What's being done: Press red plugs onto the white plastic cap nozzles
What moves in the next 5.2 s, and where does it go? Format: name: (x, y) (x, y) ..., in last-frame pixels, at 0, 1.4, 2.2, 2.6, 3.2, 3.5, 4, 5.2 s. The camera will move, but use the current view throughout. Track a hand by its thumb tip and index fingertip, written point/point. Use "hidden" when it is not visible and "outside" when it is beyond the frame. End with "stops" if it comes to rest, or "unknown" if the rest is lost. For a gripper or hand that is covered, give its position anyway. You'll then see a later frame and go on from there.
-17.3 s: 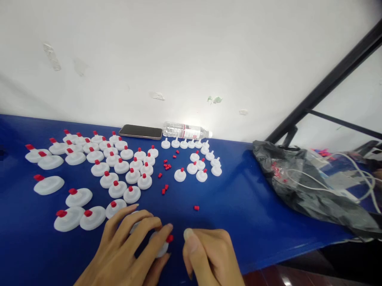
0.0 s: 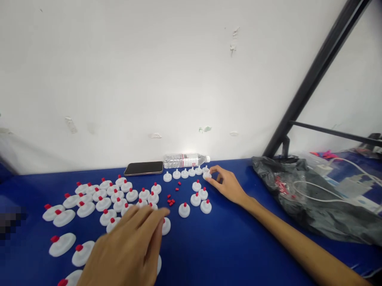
white plastic nozzle cap: (207, 175) (217, 168) (200, 193) (196, 206) (197, 211) (196, 216) (198, 211) (166, 211)
small red plug: hidden (172, 182) (184, 191) (184, 205) (182, 207) (183, 214) (182, 205) hidden
white plastic nozzle cap: (205, 169) (205, 169) (205, 169) (205, 169) (205, 169) (205, 169) (205, 169) (208, 177)
left hand: (157, 213)/(167, 209) (170, 185)/(174, 185) (179, 196)/(187, 190) (182, 205)/(189, 204) (175, 208)/(183, 210) (176, 212)/(181, 220) (183, 204)/(186, 201) (174, 208)/(174, 203)
right hand: (207, 178)/(209, 174) (214, 169)/(209, 167) (194, 198)/(190, 181) (189, 213)/(185, 192) (189, 220)/(184, 198) (191, 222)/(183, 215) (189, 221)/(183, 203) (208, 176)/(208, 174)

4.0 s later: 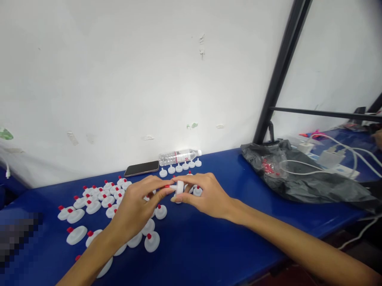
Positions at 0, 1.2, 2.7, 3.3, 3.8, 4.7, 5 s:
white plastic nozzle cap: (179, 188) (160, 197) hidden hidden hidden hidden hidden
white plastic nozzle cap: (198, 163) (200, 169) (198, 167) (200, 164) (200, 163) (186, 189) (185, 190)
small red plug: hidden hidden (171, 196) hidden hidden (175, 188) (173, 189)
left hand: (168, 185)/(173, 184) (166, 194)/(167, 192) (169, 196)/(173, 198) (167, 203)/(170, 206) (168, 196)/(170, 198) (173, 190)/(178, 185) (170, 190)/(176, 190)
right hand: (173, 197)/(170, 186) (199, 167)/(199, 166) (195, 168)/(197, 165) (198, 168)/(196, 161) (196, 166)/(195, 162) (183, 195)/(176, 184) (182, 199)/(176, 187)

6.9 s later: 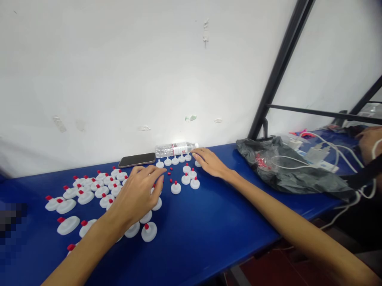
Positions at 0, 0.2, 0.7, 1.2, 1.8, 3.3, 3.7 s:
white plastic nozzle cap: (188, 157) (188, 157) (191, 162) (189, 155) (196, 152) (183, 178) (181, 182)
left hand: (161, 177)/(167, 171) (164, 185)/(171, 178) (163, 187)/(171, 188) (164, 188)/(170, 184) (167, 189)/(169, 193) (172, 182)/(171, 176) (169, 185)/(169, 186)
right hand: (194, 156)/(190, 153) (192, 158)/(186, 153) (192, 161)/(190, 159) (191, 154)/(190, 154) (192, 153)/(190, 153) (177, 190)/(172, 172) (177, 192)/(174, 180)

